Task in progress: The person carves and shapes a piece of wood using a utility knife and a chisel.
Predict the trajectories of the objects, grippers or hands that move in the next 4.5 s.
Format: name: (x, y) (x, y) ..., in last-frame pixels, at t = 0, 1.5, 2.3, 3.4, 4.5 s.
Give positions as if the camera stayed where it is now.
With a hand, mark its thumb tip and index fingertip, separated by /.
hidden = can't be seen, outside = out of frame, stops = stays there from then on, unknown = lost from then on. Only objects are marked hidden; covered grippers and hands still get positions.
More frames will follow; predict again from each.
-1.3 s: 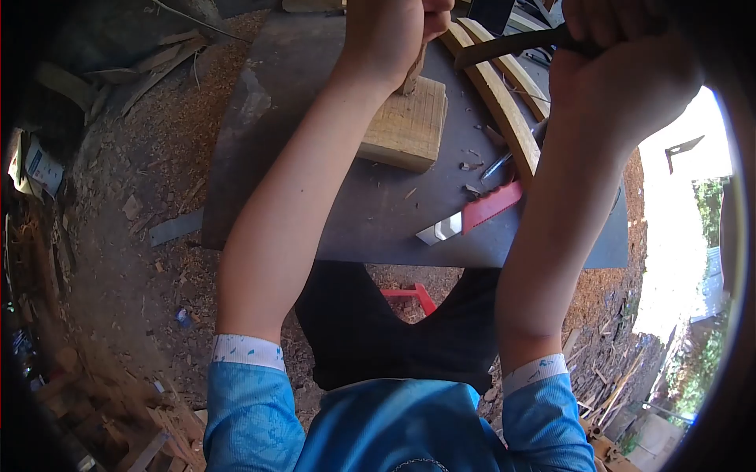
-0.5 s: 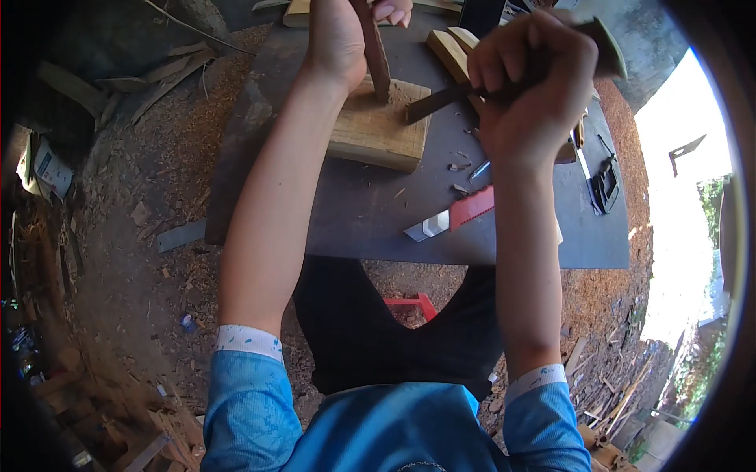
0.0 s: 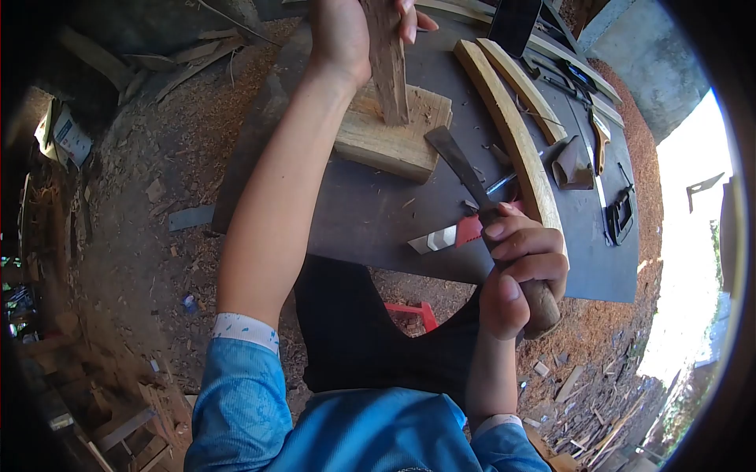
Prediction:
wooden-handled chisel: (489, 212) (558, 73) (511, 64) (534, 35) (557, 30)
dark brown wood piece: (385, 50) (421, 78) (426, 103) (455, 9) (467, 16)
left hand: outside outside/(438, 4) outside/(472, 20) (556, 50)/(541, 21) (568, 61)/(549, 24)

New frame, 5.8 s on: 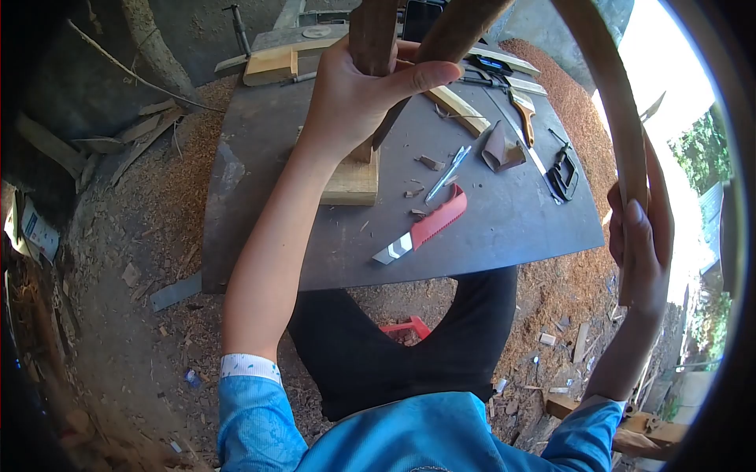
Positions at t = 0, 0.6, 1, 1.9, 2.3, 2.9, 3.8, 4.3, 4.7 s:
wooden-handled chisel: (430, 59) (421, 59) (460, 59) (434, 72) (424, 70) (419, 51) (420, 50) (410, 54) (411, 58)
dark brown wood piece: (372, 59) (365, 63) (367, 101) (361, 69) (360, 84) (347, 60) (352, 59) (346, 62) (350, 67)
long curved light wood strip: (617, 94) (539, 25) (579, 44) (583, 46) (577, 40) (558, 29) hidden (707, 139) (697, 131)
left hand: (456, 85)/(437, 67) (431, 56)/(396, 72) (350, 11)/(375, 62) (444, 84)/(429, 58) (364, 10)/(384, 23) (434, 66)/(388, 20) (439, 80)/(391, 29) (429, 79)/(384, 51) (428, 79)/(383, 63)
right hand: (634, 189)/(631, 139) outside outside/(541, 5) (522, 2)/outside (515, 11)/outside outside (685, 157)/(673, 136) (663, 187)/(660, 167) (663, 171)/(665, 151)

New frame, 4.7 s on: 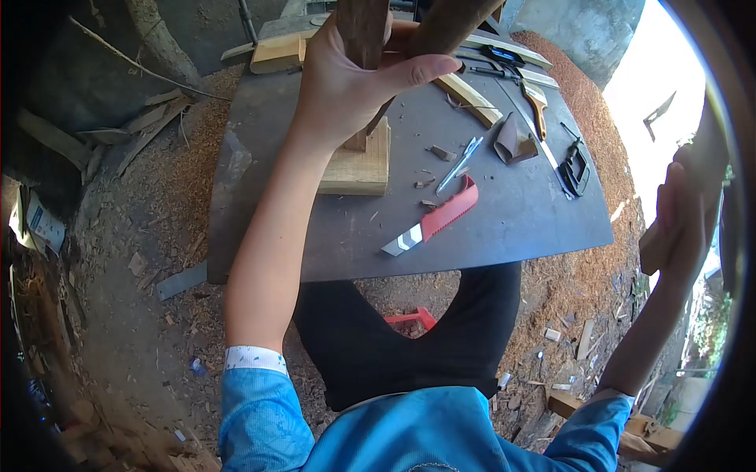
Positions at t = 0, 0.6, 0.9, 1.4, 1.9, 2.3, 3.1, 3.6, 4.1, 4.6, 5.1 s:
wooden-handled chisel: (425, 45) (423, 43) (416, 44) (399, 48) (399, 50) (399, 50) (393, 51) (390, 51) (392, 49) (384, 52) (386, 58)
dark brown wood piece: (361, 53) (366, 53) (361, 56) (364, 58) (364, 58) (361, 59) (357, 59) (354, 59) (354, 60) (347, 62) (348, 65)
long curved light wood strip: (711, 136) (661, 85) (693, 110) (692, 108) (676, 96) (680, 96) (687, 110) (681, 100) (580, 66) (587, 54) (635, 71)
left hand: (443, 66)/(396, 49) (445, 63)/(408, 55) (440, 63)/(423, 46) (438, 63)/(423, 44) (437, 64)/(422, 45) (436, 62)/(419, 46) (432, 63)/(417, 54) (429, 62)/(412, 56) (424, 61)/(409, 56) (423, 55)/(402, 53) (426, 65)/(399, 62)
right hand: (677, 173)/(678, 153) (638, 164)/(647, 125) (667, 148)/(669, 125) (641, 143)/(643, 129) (635, 153)/(638, 127) (640, 151)/(640, 123) (657, 144)/(664, 111) (641, 154)/(649, 120) (598, 156)/(604, 128) (589, 150)/(601, 125) (573, 143)/(590, 116)

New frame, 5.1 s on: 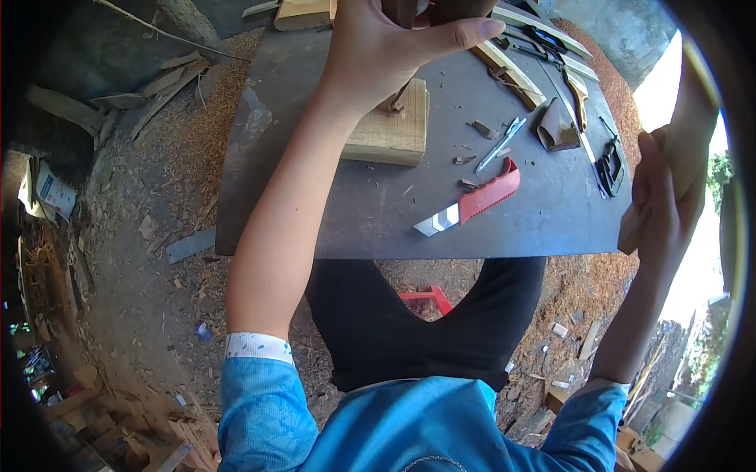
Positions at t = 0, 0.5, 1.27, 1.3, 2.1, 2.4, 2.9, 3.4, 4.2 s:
wooden-handled chisel: (446, 12) (431, 9) (443, 4) (472, 4) (467, 13) (477, 19) (472, 20) (464, 27) (458, 31)
dark brown wood piece: (399, 14) (388, 12) (383, 13) (384, 13) (393, 15) (397, 11) (396, 9) (394, 16) (378, 99)
long curved light wood strip: hidden (618, 64) outside outside outside outside hidden hidden (525, 139)
left hand: (494, 27)/(460, 19) (487, 22)/(451, 14) (470, 12)/outside (472, 11)/outside (506, 43)/outside (504, 52)/(486, 10) (493, 58)/(467, 26) (493, 56)/(467, 30) (485, 59)/(469, 31)
right hand: (632, 144)/(648, 120) (613, 153)/(640, 101) outside outside outside outside (692, 120)/(687, 101) (662, 221)/(677, 188) (536, 94)/(543, 53)

